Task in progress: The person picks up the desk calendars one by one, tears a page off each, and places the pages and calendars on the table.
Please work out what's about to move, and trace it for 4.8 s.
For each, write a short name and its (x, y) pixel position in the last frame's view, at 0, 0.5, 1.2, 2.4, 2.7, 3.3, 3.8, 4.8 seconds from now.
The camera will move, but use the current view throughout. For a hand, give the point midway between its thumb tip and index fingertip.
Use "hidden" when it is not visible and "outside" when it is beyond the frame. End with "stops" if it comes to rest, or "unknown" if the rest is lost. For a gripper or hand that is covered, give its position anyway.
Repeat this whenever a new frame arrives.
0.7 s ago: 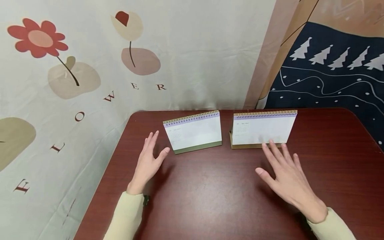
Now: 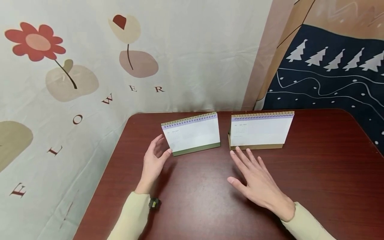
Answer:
desk calendar with green base: (192, 134) (192, 134) (190, 137) (192, 142) (191, 143) (193, 143) (195, 142) (188, 136)
left hand: (161, 142) (165, 144) (164, 145) (161, 152) (160, 152) (161, 151) (161, 157) (160, 155)
right hand: (225, 166) (220, 165) (221, 164) (221, 146) (219, 147) (221, 148) (223, 146) (217, 142)

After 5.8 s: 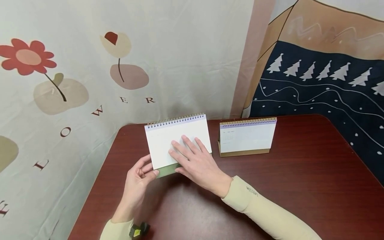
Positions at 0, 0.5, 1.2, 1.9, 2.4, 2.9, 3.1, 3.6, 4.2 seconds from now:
right hand: (168, 161) (168, 158) (170, 155) (171, 156) (177, 154) (177, 155) (175, 159) (176, 158) (182, 148)

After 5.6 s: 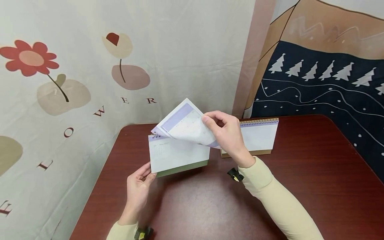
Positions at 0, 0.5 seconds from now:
right hand: (197, 119) (201, 112)

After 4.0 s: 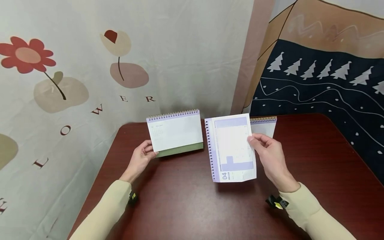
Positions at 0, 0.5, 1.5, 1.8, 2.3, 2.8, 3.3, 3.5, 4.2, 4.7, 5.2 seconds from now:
desk calendar with tan base: (262, 129) (262, 129) (262, 129) (262, 129) (262, 129) (262, 129) (262, 129) (262, 129) (262, 129) (262, 129) (249, 134)
white and purple 04 calendar page: (231, 148) (217, 167) (209, 199) stops
left hand: (152, 149) (151, 152) (151, 152) (151, 155) (140, 152) (153, 156) (188, 153) (199, 151) (209, 142) (212, 139) (216, 141)
right hand: (244, 137) (229, 157) (218, 186) (219, 188) (230, 174) (249, 160) (266, 149) (268, 147) (273, 135) (270, 131) (269, 133)

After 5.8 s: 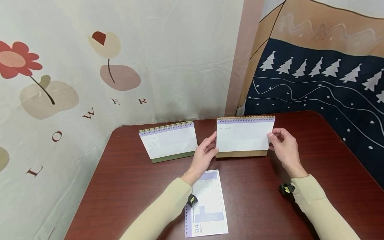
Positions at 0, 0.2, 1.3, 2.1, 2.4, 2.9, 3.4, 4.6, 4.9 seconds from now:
left hand: (212, 141) (213, 140) (212, 143) (215, 149) stops
right hand: (265, 133) (267, 133) (269, 132) (265, 130) (248, 138) (233, 148) stops

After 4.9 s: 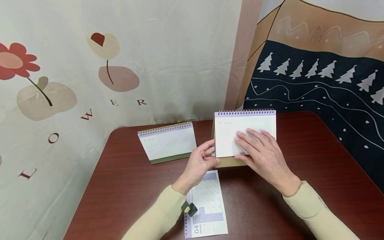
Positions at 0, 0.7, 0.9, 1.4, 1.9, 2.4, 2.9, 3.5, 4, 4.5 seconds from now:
right hand: (232, 148) (233, 147) (233, 147) (233, 148) (227, 148) (227, 151) (231, 152) (229, 152) (226, 150) (224, 148)

